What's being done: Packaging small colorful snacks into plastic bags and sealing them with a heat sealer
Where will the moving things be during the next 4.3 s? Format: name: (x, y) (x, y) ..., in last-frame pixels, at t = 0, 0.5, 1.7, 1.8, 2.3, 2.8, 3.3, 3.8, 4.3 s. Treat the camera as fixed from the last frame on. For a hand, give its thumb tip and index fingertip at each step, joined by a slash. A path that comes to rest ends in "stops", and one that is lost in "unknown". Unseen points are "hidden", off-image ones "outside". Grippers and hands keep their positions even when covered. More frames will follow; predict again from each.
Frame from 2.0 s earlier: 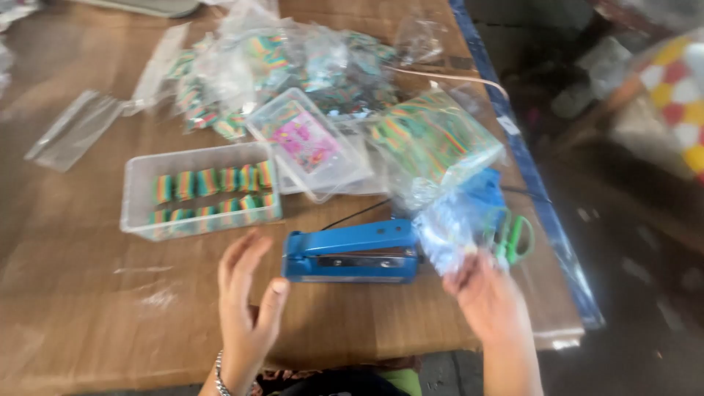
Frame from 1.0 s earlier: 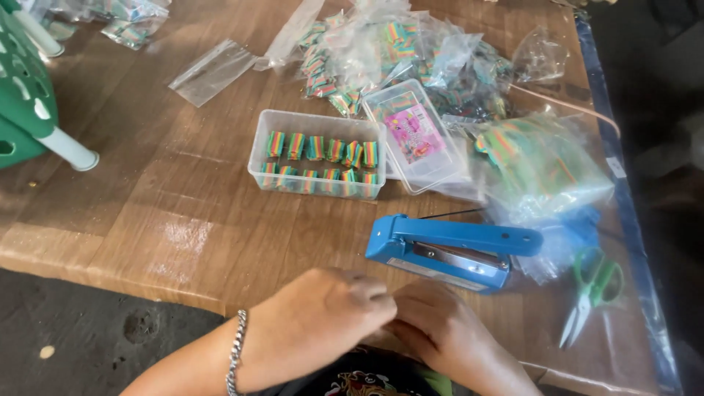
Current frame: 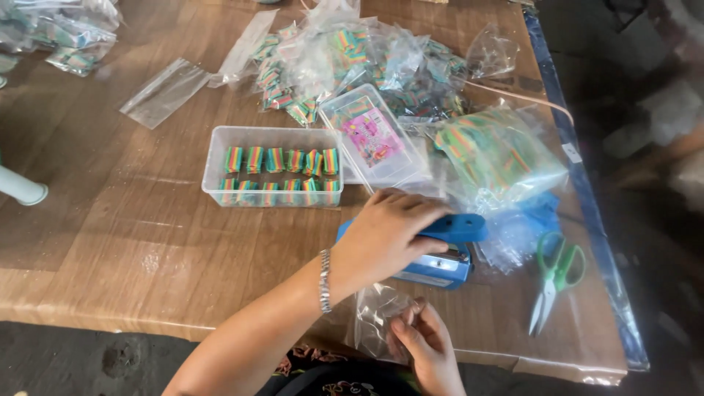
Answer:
blue heat sealer: (424, 255) (379, 245) (367, 248) stops
clear tub of rainbow candies: (274, 168) (274, 168) (218, 247) (233, 259) stops
small clear plastic bag: (382, 321) (372, 313) (329, 299) (331, 298) (358, 304) (357, 303) (360, 315) (358, 307) hidden
left hand: (446, 251)/(451, 213) (278, 214)/(294, 200) (264, 310)/(254, 304) (281, 324)/(255, 308) (367, 364)/(355, 332) (314, 316)/(311, 314) (269, 216)/(281, 230) (298, 194)/(303, 205) (319, 193)/(312, 206)
right hand: (398, 318)/(406, 330) (405, 318)/(410, 326) (365, 319)/(378, 333) (369, 317)/(381, 331) (379, 338)/(375, 342) (386, 323)/(383, 309) (385, 323)/(379, 318) (387, 317)/(383, 314) unknown

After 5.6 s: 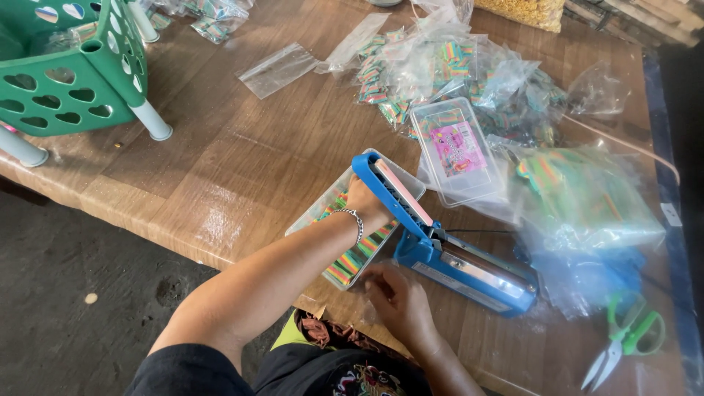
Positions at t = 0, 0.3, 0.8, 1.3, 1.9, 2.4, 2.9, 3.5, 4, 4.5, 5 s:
small clear plastic bag: (374, 297) (374, 295) (375, 298) (394, 298) (422, 309) (416, 308) (419, 307) (437, 318) (404, 343) (416, 340) (428, 344)
stack of rainbow candy strips: hidden hidden hidden (360, 231) (411, 327) (405, 346) (411, 342) (412, 348) (406, 339) (399, 318) (406, 319)
left hand: (386, 197)/(388, 201) (364, 207)/(365, 207) (383, 202)/(382, 196) (371, 249)/(374, 227) (413, 313)/(418, 315) (403, 337)/(405, 333) (405, 343)/(417, 331) (414, 356)/(427, 341) (403, 361)/(418, 343) (403, 324)/(398, 315) (406, 317)/(411, 307)
right hand: (371, 284)/(363, 279) (372, 285)/(363, 279) (373, 289)/(363, 282) (425, 292)/(427, 286) (440, 281)/(441, 273) (436, 288)/(435, 278) (434, 298)/(431, 284) (450, 298)/(448, 283) unknown

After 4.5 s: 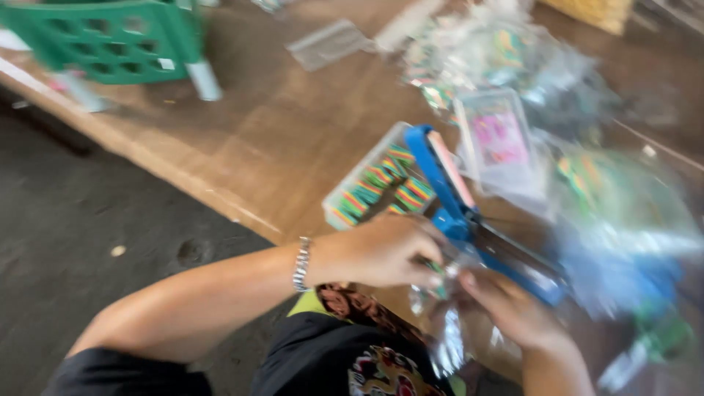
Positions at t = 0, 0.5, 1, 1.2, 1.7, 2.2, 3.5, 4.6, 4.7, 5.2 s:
small clear plastic bag: (449, 308) (465, 309) (444, 331) (439, 333) (449, 323) (474, 287) (478, 317) (511, 288) (494, 274) (515, 259)
stack of rainbow candy strips: (439, 282) (446, 282) (431, 323) (431, 333) (434, 323) (448, 287) (471, 317) (499, 312) (475, 308) (485, 297)
left hand: (444, 286)/(436, 280) (449, 279)/(451, 273) (414, 313)/(406, 316) (421, 322)/(411, 322) (430, 307)/(428, 313) (430, 274)/(440, 282) (458, 339)/(470, 306) (542, 279)/(553, 273) (547, 267)/(575, 218) (471, 305)/(475, 250)
right hand: (465, 277)/(443, 292) (459, 293)/(443, 289) (449, 328)/(436, 333) (446, 329)/(429, 316) (462, 294)/(445, 280) (503, 318)/(466, 271) (477, 352)/(456, 311) (466, 328)/(466, 310) (465, 324)/(472, 300) (492, 321)/(495, 275)

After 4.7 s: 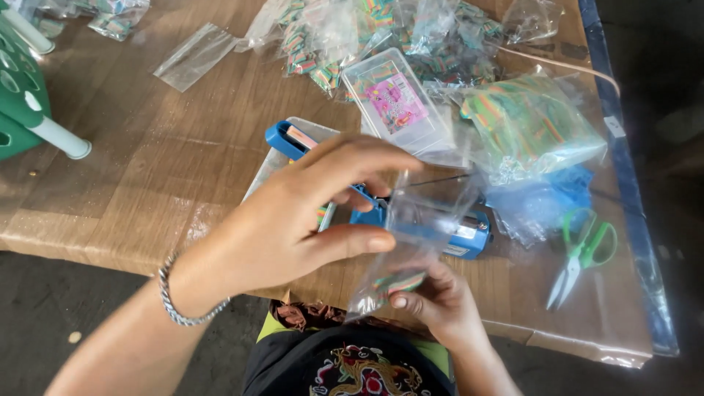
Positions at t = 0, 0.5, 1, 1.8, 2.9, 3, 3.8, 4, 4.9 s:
small clear plastic bag: (409, 242) (415, 224) (388, 236) (375, 220) (376, 232) (374, 238) (372, 236) (354, 223) (365, 224)
stack of rainbow candy strips: (400, 282) (398, 272) (385, 275) (364, 261) (367, 262) (369, 259) (358, 261) (357, 262) (347, 270)
left hand: (390, 244)/(410, 181) (381, 286)/(369, 231) (383, 288)/(371, 265) (327, 247)/(366, 242) (354, 270)/(356, 244) (357, 278)/(361, 238) (340, 268)/(353, 246) (336, 260)/(346, 256) (346, 289)/(342, 261)
right hand: (393, 302)/(396, 275) (414, 291)/(408, 243) (410, 289)/(407, 246) (393, 259)/(390, 225) (388, 267)/(387, 240) (383, 268)/(386, 245) (382, 263)/(379, 247) (367, 276)/(368, 251) (362, 278)/(369, 260)

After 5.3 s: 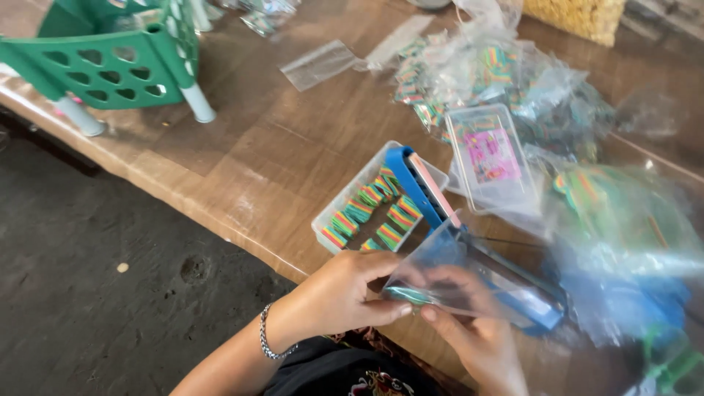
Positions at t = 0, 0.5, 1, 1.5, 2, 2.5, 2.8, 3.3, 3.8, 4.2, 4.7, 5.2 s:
small clear plastic bag: (445, 275) (438, 197) (393, 195) (389, 174) (418, 159) (55, 105) (87, 104) (318, 136) (354, 175) (436, 278) (496, 340) (525, 320)
stack of rainbow candy strips: (410, 295) (399, 261) (377, 247) (378, 237) (377, 233) (164, 182) (187, 170) (321, 228) (342, 233) (415, 304) (472, 350) (492, 334)
left hand: (409, 305)/(419, 287) (393, 287)/(398, 265) (375, 269)/(371, 252) (379, 256)/(379, 239) (362, 271)/(369, 210) (170, 212)/(145, 177) (189, 197)/(160, 179) (306, 253)/(305, 215) (324, 254)/(324, 224) (401, 307)/(398, 297) (477, 333)/(469, 332) (517, 306)/(510, 304)
right hand: (425, 305)/(431, 277) (430, 266)/(431, 244) (411, 249)/(405, 222) (406, 246)/(407, 202) (412, 235)/(407, 205) (450, 255)/(451, 191) (443, 258)/(444, 193) (354, 224)/(351, 209) (377, 237)/(374, 216) (433, 321)/(432, 266) (491, 360)/(486, 332) (545, 339)/(533, 327)

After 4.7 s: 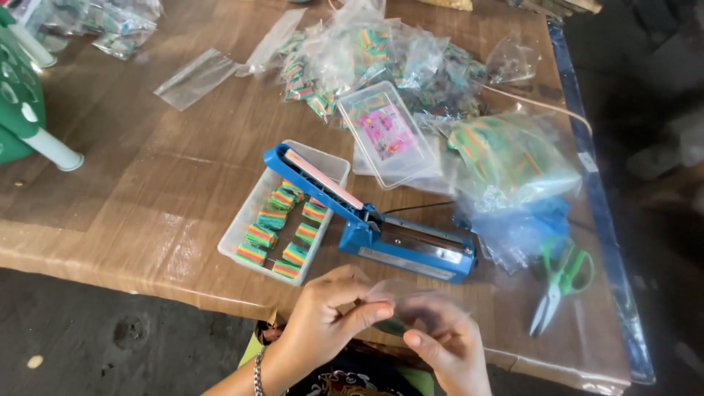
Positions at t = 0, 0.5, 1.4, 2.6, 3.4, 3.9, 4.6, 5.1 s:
small clear plastic bag: (409, 308) (434, 279) (426, 243) (424, 252) (422, 254) stops
stack of rainbow candy strips: (391, 326) (409, 303) (414, 271) (415, 273) stops
left hand: (388, 309)/(384, 309) (418, 271)/(413, 270) (395, 208)/(399, 212) (410, 210)/(409, 225) (401, 258)/(409, 231) (404, 259)/(414, 220) (261, 180)/(241, 156) (298, 233)/(285, 215)
right hand: (409, 328)/(403, 303) (458, 289)/(448, 282) (454, 225)/(452, 229) (456, 232)/(440, 224) (457, 229)/(441, 220) (461, 225)/(433, 229) (459, 230)/(432, 233) (467, 244)/(431, 232)

